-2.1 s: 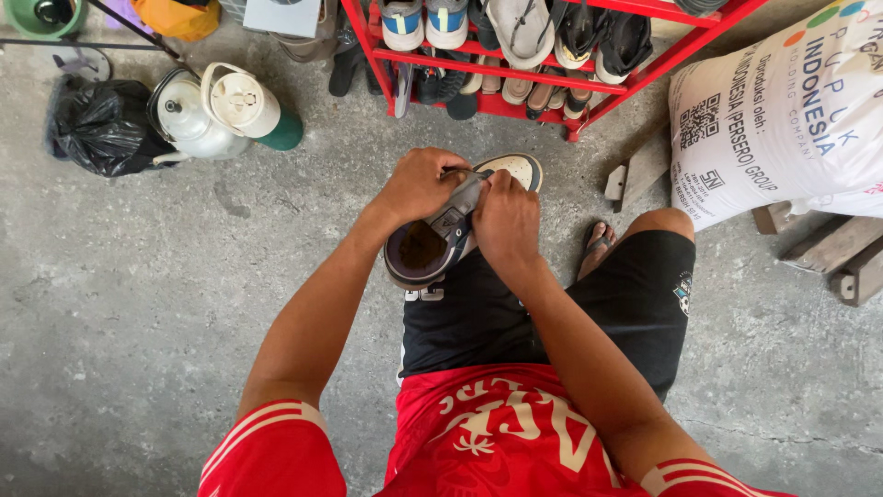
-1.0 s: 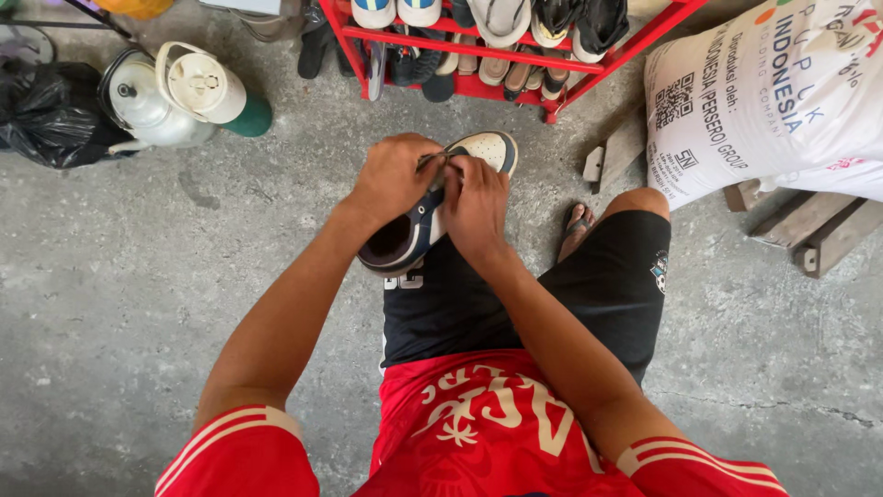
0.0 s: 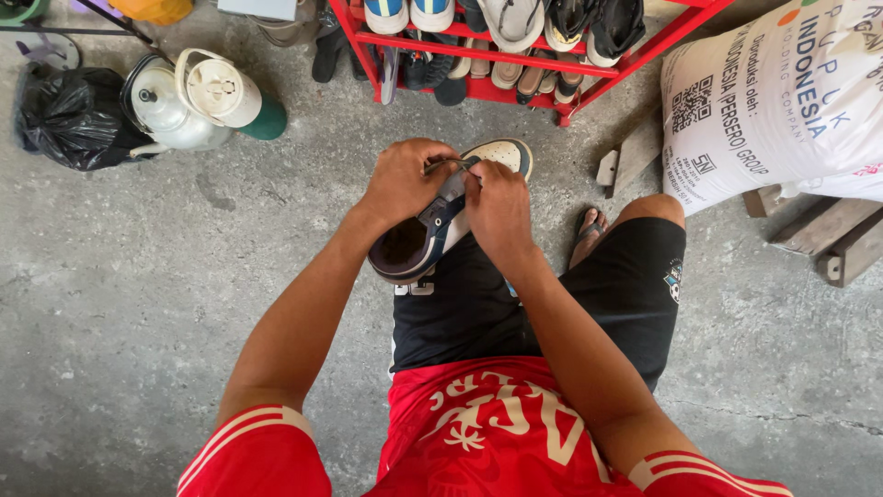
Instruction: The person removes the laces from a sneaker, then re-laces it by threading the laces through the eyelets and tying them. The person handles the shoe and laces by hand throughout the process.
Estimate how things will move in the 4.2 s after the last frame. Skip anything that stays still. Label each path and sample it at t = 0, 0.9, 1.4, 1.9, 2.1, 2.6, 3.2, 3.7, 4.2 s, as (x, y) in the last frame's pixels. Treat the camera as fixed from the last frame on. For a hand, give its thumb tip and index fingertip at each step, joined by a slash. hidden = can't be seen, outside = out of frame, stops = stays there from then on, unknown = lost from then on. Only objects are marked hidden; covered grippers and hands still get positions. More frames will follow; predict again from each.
white shoelace: (459, 163) (459, 169) (465, 162) (473, 149) (469, 146) (462, 139) (475, 146) (482, 146) (460, 164)
left hand: (454, 167)/(455, 160) (452, 172)/(455, 163) (462, 156)/(457, 154) (464, 146)/(453, 138) (466, 145)/(454, 137) (462, 166)/(454, 161) (452, 146)/(444, 124) (456, 159)/(444, 152) (442, 145)/(430, 137)
right hand: (467, 176)/(474, 180) (465, 181)/(470, 174) (468, 171)/(472, 167) (482, 161)/(487, 152) (460, 162)/(470, 151) (468, 125)/(472, 121) (460, 170)/(461, 159) (472, 130)/(471, 122) (463, 163)/(457, 154)

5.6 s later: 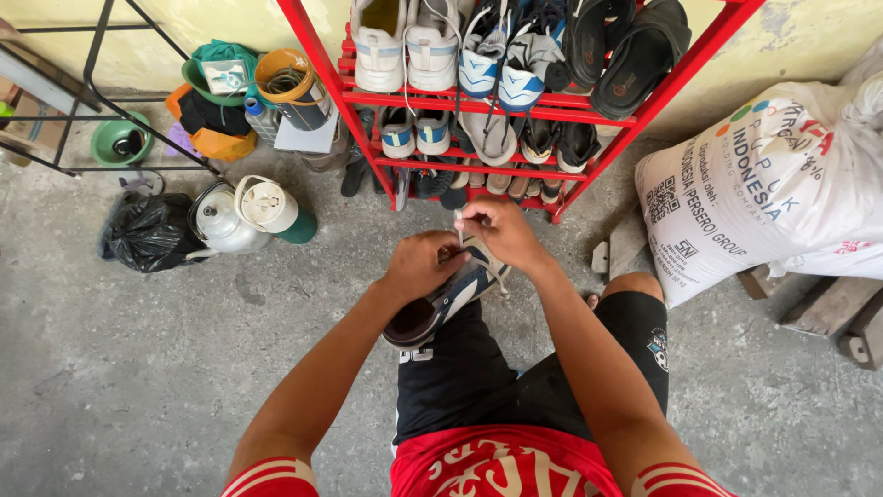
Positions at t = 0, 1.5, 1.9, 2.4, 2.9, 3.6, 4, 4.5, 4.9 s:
navy and white sneaker: (447, 290) (421, 286) (430, 285) (435, 281) (438, 285) (435, 288) (434, 289) (426, 287) (415, 282)
white shoelace: (461, 232) (505, 208) (464, 165) (462, 175) (445, 200) (448, 252) (448, 250) (454, 254) (441, 260)
left hand: (463, 258)/(456, 244) (426, 248)/(413, 243) (445, 286)/(446, 269) (457, 279)/(448, 251) (462, 280)/(455, 264) (454, 268)/(446, 262) (459, 263)/(449, 258) (442, 296)/(448, 277) (431, 300)/(438, 285)
right hand: (456, 228)/(463, 225) (516, 214)/(497, 221) (467, 134)/(436, 139) (462, 131)/(435, 126) (444, 153)/(424, 150) (463, 258)/(458, 251) (458, 265)/(452, 254) (458, 269)/(456, 266) (445, 280)/(444, 273)

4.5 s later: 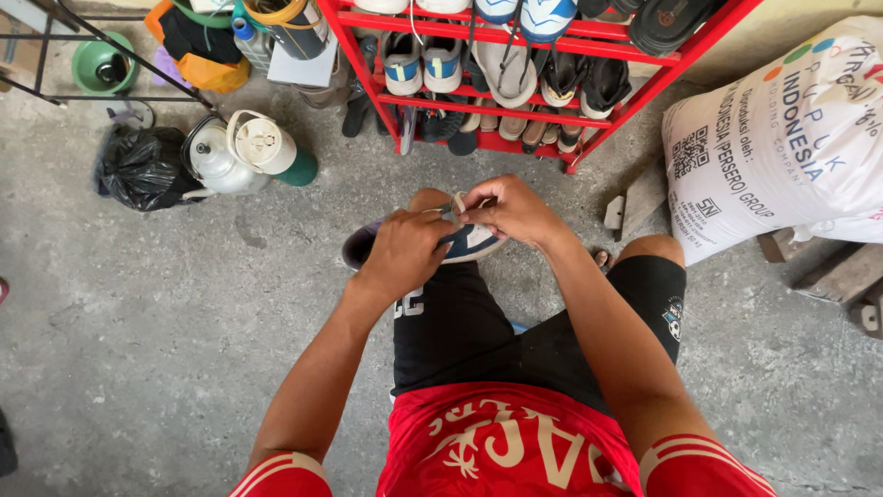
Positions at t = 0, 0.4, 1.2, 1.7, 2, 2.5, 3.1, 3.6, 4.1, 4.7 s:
navy and white sneaker: (428, 240) (416, 234) (422, 233) (425, 230) (423, 225) (432, 229) (423, 221) stops
white shoelace: (459, 204) (445, 210) (445, 215) (447, 212) (447, 210) (452, 218) (439, 204) (445, 218) (457, 236) (463, 236)
left hand: (445, 250)/(452, 230) (433, 253)/(441, 238) (448, 260)/(452, 242) (445, 254)/(448, 236) (442, 248)/(442, 236) (449, 253)/(445, 240) (440, 236)/(438, 224) (439, 233)/(441, 228) (445, 232)/(446, 227) (449, 238)/(450, 235)
right hand: (463, 221)/(461, 217) (448, 231)/(448, 224) (453, 242)/(453, 234) (448, 240)/(457, 244) (447, 237)/(456, 242) (463, 226)/(461, 224) (452, 231)/(455, 233) (488, 248)/(492, 256) (472, 237)/(467, 231) (481, 249)/(479, 239)

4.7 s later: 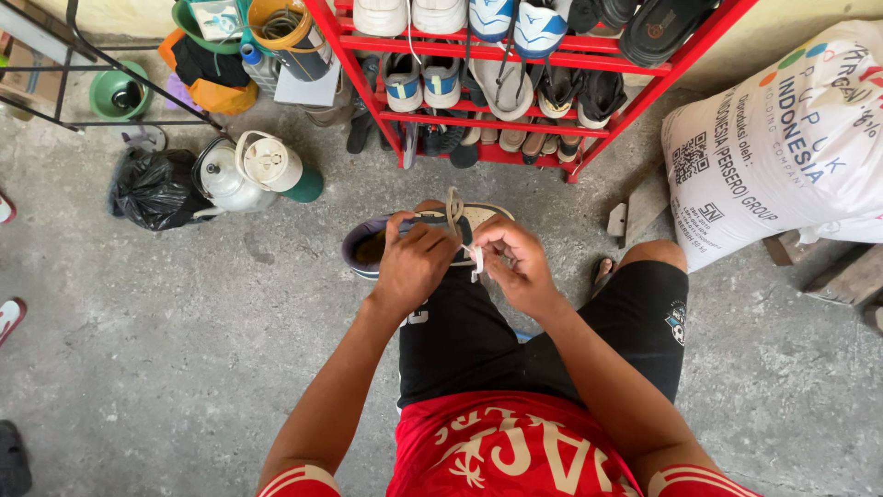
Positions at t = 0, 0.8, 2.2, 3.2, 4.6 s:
navy and white sneaker: (428, 237) (432, 239) (434, 239) (427, 243) (448, 248)
white shoelace: (466, 246) (466, 250) (463, 247) (453, 236) (504, 215)
left hand: (453, 248)/(454, 245) (453, 255)/(457, 248) (455, 257)/(461, 249) (442, 237)/(437, 225) (493, 156)/(493, 142)
right hand: (485, 258)/(482, 248) (481, 270)/(478, 261) (467, 259)/(470, 252) (456, 259)/(471, 252) (570, 214)/(534, 201)

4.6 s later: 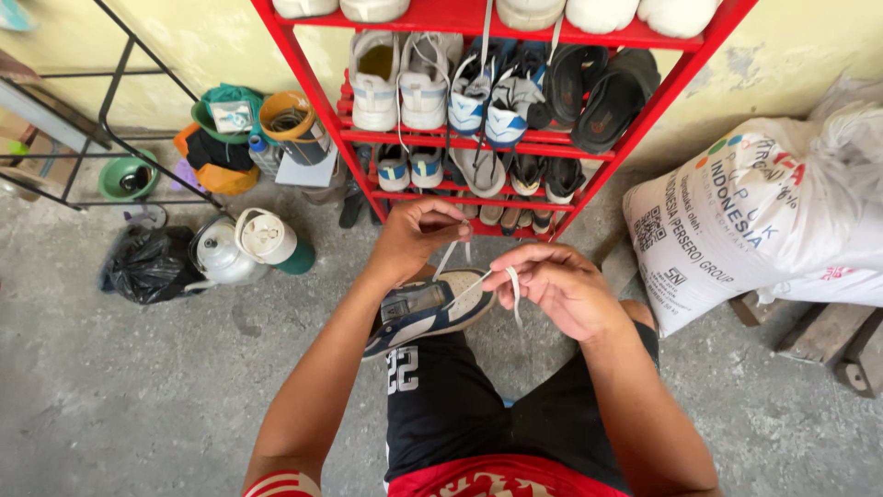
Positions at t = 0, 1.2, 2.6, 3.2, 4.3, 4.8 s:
white shoelace: (476, 279) (557, 174) (549, 152) (487, 270) (472, 273) (483, 276)
left hand: (465, 231)/(465, 219) (547, 28)/(548, 4) outside (409, 275)/(406, 247) (433, 279)/(437, 278) (436, 282)/(437, 279)
right hand: (529, 276)/(499, 266) (671, 28)/(621, 66) outside (488, 223)/(479, 209) (449, 292)/(454, 286) (447, 296)/(458, 295)

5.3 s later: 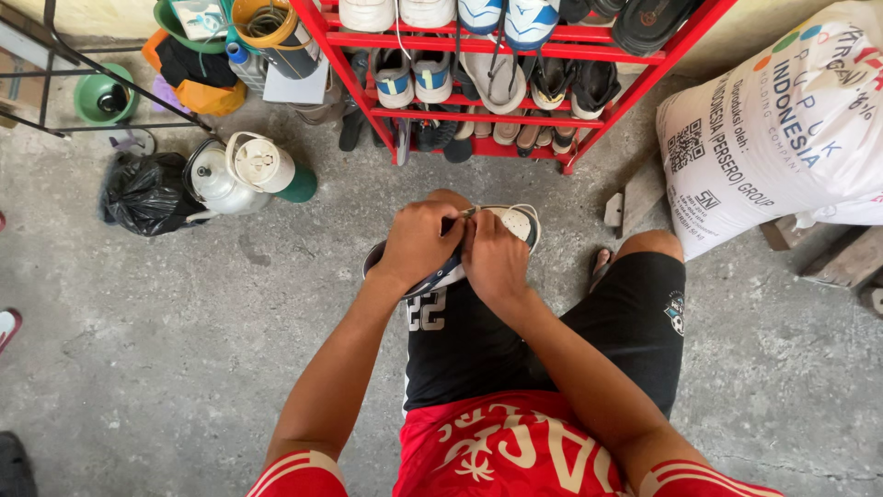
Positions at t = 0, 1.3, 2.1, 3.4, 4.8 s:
white shoelace: (508, 208) (471, 221) (471, 202) (469, 198) (467, 214)
right hand: (469, 220)/(476, 222) (465, 183)/(466, 178) (470, 183)/(469, 179) (463, 180)/(465, 178) (464, 190)/(461, 192)

